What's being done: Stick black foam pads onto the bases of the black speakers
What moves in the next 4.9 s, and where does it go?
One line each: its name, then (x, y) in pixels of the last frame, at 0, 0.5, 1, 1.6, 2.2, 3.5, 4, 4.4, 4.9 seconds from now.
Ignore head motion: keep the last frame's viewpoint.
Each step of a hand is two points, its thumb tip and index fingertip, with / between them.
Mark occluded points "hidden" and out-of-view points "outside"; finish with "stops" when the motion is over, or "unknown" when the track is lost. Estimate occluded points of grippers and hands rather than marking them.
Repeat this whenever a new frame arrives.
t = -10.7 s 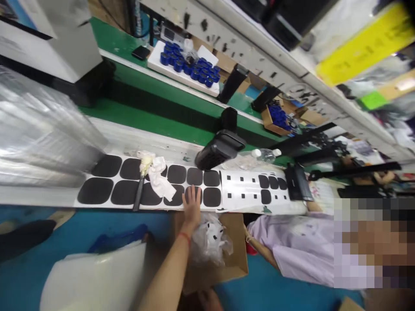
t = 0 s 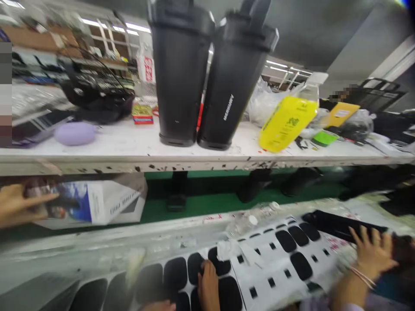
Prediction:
black foam pad: (196, 268) (198, 271) (209, 301) (190, 310) (182, 306) outside outside stops
right hand: (212, 247)/(216, 240) (201, 269)/(202, 270) (215, 263)/(214, 273) (205, 299)/(205, 291) (199, 290)/(195, 284) outside outside outside outside

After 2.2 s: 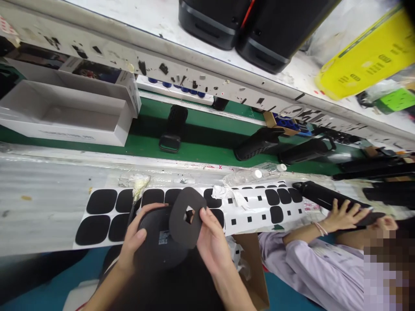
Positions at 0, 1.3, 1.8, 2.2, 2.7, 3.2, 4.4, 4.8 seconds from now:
black speaker with handle: (162, 246) (168, 251) (170, 251) (171, 251) (171, 250) (173, 249) (170, 243) (164, 240)
black foam pad: (187, 218) (167, 252) (169, 251) (168, 250) (169, 250) (171, 249) (170, 244) (165, 241)
left hand: (145, 226)/(160, 206) (133, 229)/(167, 214) (134, 231)/(167, 215) (148, 237)/(168, 214) (155, 235)/(169, 214) (156, 257)/(170, 213) (163, 252)/(167, 212) (158, 240)/(160, 206)
right hand: (203, 209)/(197, 205) (187, 229)/(186, 235) (189, 229)/(188, 234) (189, 229)/(188, 235) (188, 230)/(188, 236) (190, 228)/(190, 236) (187, 243)/(186, 225) (165, 280)/(195, 206)

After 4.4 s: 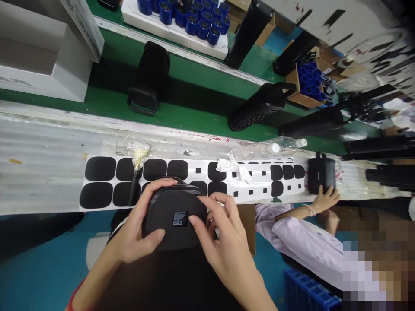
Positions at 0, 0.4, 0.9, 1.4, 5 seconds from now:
black speaker with handle: (175, 218) (169, 214) (171, 218) (173, 217) (192, 200)
left hand: (168, 227)/(171, 184) (162, 214)/(162, 178) (153, 191)/(169, 183) (157, 185)/(171, 183) unknown
right hand: (196, 218)/(194, 200) (171, 251)/(203, 179) (194, 195)/(188, 188) (179, 214)/(185, 178) (225, 173)/(200, 148)

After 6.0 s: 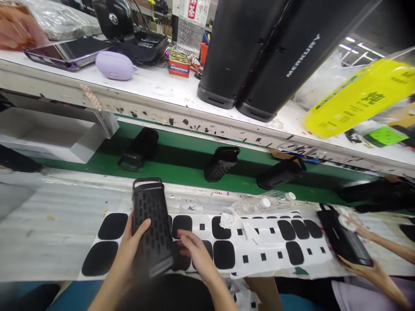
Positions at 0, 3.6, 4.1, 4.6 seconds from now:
black speaker with handle: (152, 229) hidden (82, 193) (82, 193)
black speaker with handle: (221, 163) (196, 194) (169, 241) (162, 275)
right hand: (182, 234)/(176, 232) outside (224, 218)/(205, 225) (199, 238)/(200, 233)

